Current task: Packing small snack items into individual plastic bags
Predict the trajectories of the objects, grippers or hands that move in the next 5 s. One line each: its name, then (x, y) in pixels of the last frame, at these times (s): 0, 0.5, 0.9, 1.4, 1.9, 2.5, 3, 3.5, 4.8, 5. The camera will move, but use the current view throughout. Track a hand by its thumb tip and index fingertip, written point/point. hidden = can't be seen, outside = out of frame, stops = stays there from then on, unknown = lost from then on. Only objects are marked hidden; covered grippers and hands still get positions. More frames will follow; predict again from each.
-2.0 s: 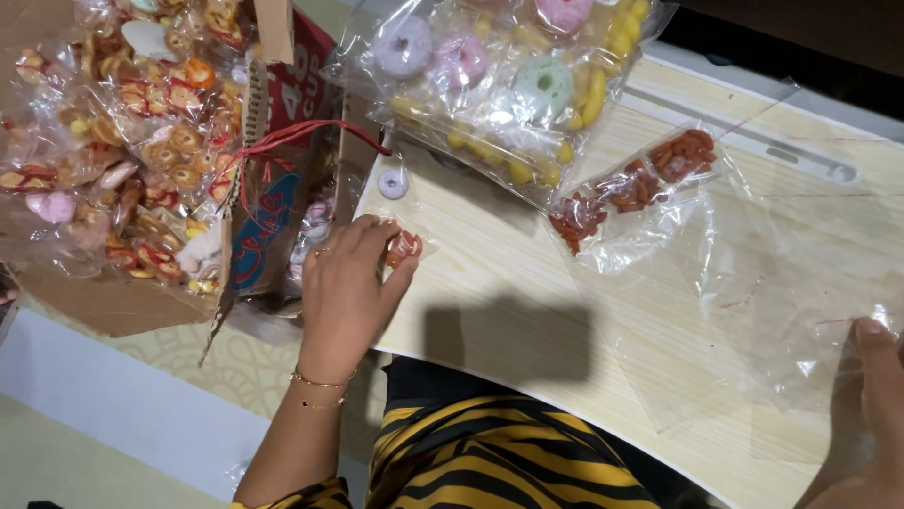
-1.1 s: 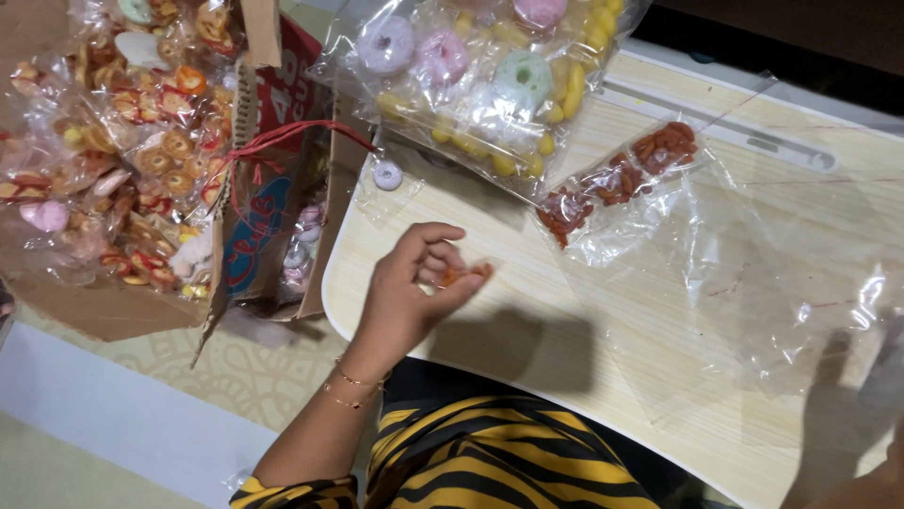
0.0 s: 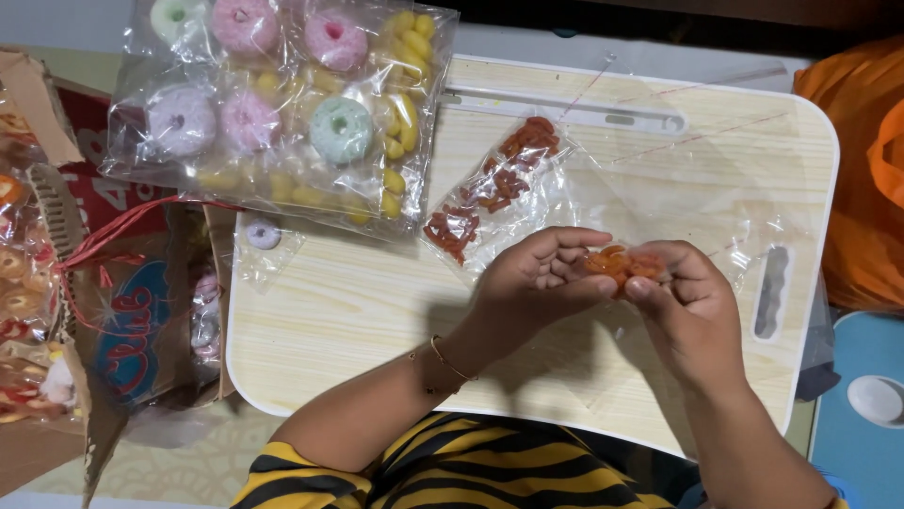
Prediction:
small packet of orange ring snacks: (621, 264) (622, 258) (616, 269) (615, 267) (604, 282) (610, 284) (596, 281) (607, 276) (613, 304) (618, 291)
left hand: (605, 288)/(608, 250) (607, 288)/(605, 269) (599, 294)/(595, 284) (608, 291)/(590, 285) (593, 284)/(607, 265) (601, 286)/(605, 269) (611, 300)/(606, 245) (608, 291)/(598, 274) (621, 319)/(612, 308) (607, 277)/(615, 283)

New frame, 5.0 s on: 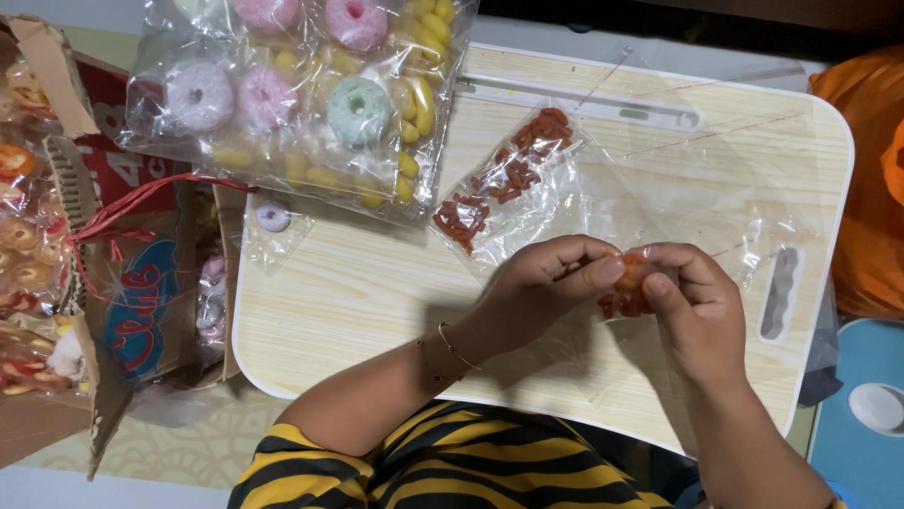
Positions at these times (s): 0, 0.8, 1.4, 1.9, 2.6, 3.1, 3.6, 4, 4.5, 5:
small packet of orange ring snacks: (627, 284) (627, 272) (618, 277) (625, 287) (616, 276) (615, 271) (617, 281) (610, 253) (615, 246) (628, 250)
left hand: (618, 268)/(625, 276) (618, 291)/(621, 268) (612, 279)/(611, 274) (613, 283)/(611, 266) (623, 288)/(618, 272) (614, 281)/(622, 228) (602, 252)/(616, 248) (588, 241)/(600, 211) (614, 265)/(621, 254) (617, 271)/(618, 273)
right hand: (650, 278)/(640, 261) (645, 271)/(645, 259) (629, 287)/(633, 270) (634, 287)/(633, 266) (629, 282)/(631, 267) (631, 281)/(635, 270) (655, 266)/(657, 255) (641, 272)/(642, 257) (642, 273)/(647, 254) (657, 277)/(657, 250)

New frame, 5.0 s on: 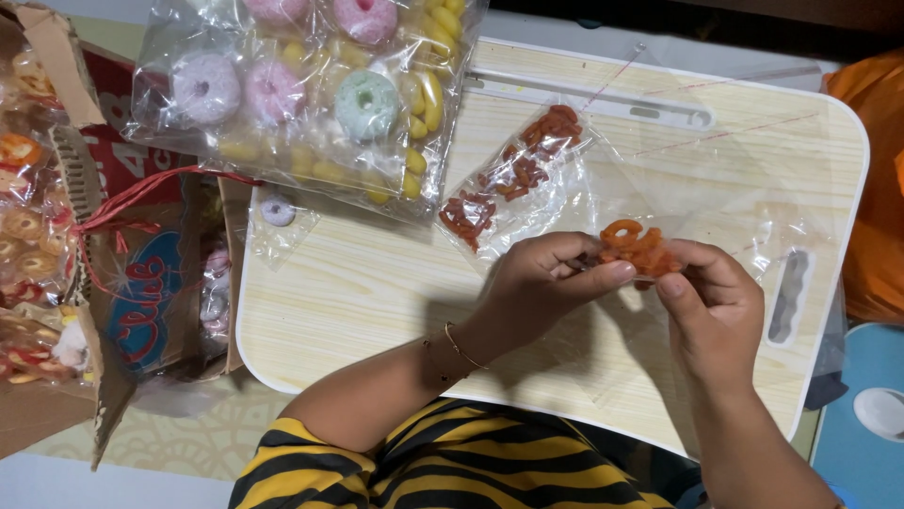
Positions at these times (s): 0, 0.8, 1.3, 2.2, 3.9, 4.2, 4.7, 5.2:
small packet of orange ring snacks: (637, 250) (677, 243) (736, 251) (678, 344) hidden hidden hidden hidden
large clear plastic bag with snack packets: (566, 225) (566, 225) (566, 225) (569, 243) (579, 232) stops
left hand: (626, 272)/(626, 273) (643, 317)/(643, 270) (610, 337)/(645, 287) (619, 312)/(616, 308) (632, 327)/(629, 311) (630, 325)/(628, 309) (628, 329)/(619, 318) (627, 329)/(618, 318)
right hand: (666, 279)/(666, 250) (707, 264)/(710, 252) (762, 276)/(768, 254) (713, 355)/(716, 322) (595, 323)/(591, 301) (593, 324)/(589, 302) stops

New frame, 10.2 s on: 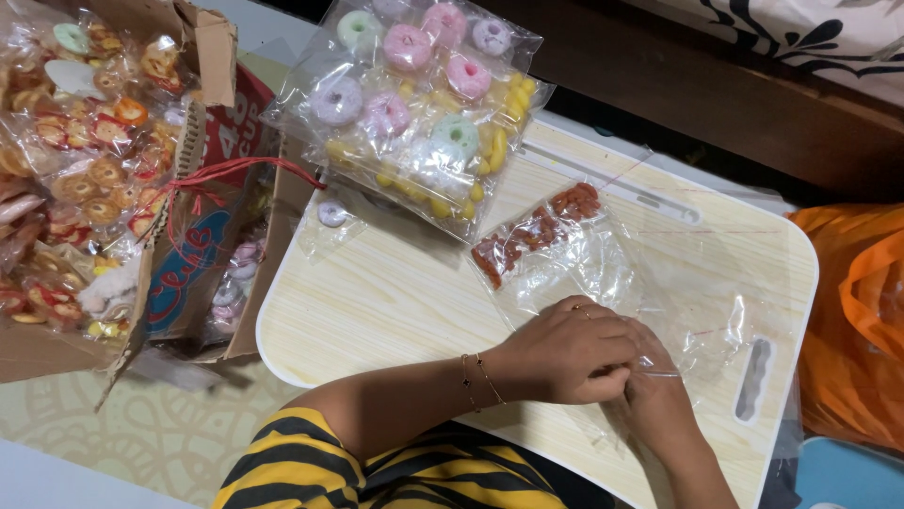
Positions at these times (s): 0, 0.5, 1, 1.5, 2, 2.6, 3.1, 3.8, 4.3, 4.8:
small packet of orange ring snacks: hidden hidden hidden hidden hidden (589, 324) (599, 282) (611, 231) stops
left hand: (629, 372)/(620, 364) (629, 373)/(624, 362) (630, 373)/(624, 363) (631, 372)/(620, 363) (632, 374)/(623, 365) (580, 295)/(589, 242) (567, 270)/(581, 228) (570, 271)/(580, 235) (571, 273)/(582, 236) (571, 276)/(586, 243)
right hand: (589, 361)/(586, 336) (589, 361)/(586, 336) (589, 363)/(586, 336) (589, 362)/(586, 334) (587, 358)/(584, 331) (588, 371)/(584, 328) (592, 344)/(591, 299) (582, 318)/(595, 271) (574, 318)/(605, 268) (571, 320)/(602, 266)

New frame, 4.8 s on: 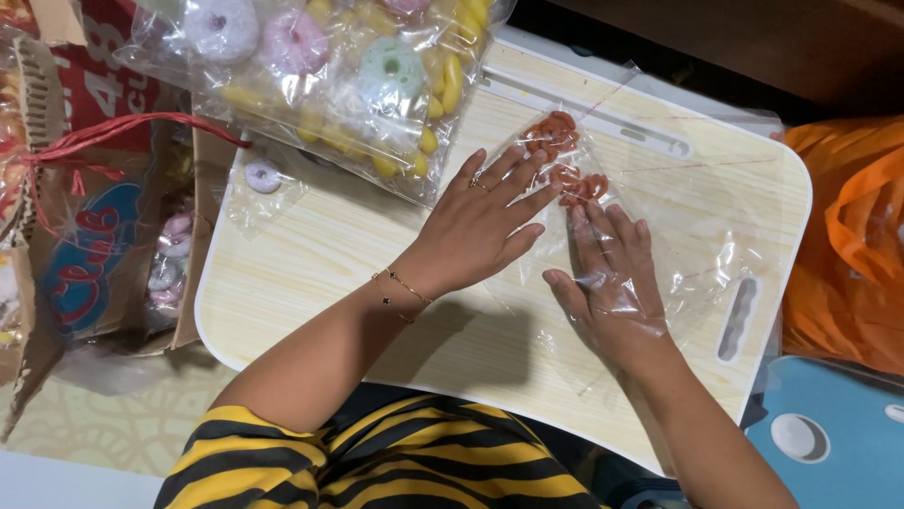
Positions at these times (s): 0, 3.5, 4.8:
small packet of orange ring snacks: (578, 185) (559, 188) (559, 188)
large clear plastic bag with snack packets: (572, 240) (567, 259) (567, 259)
small packet of orange ring snacks: hidden (294, 187) (494, 310)
left hand: (542, 227)/(558, 187) (43, 224)/(68, 189) unknown

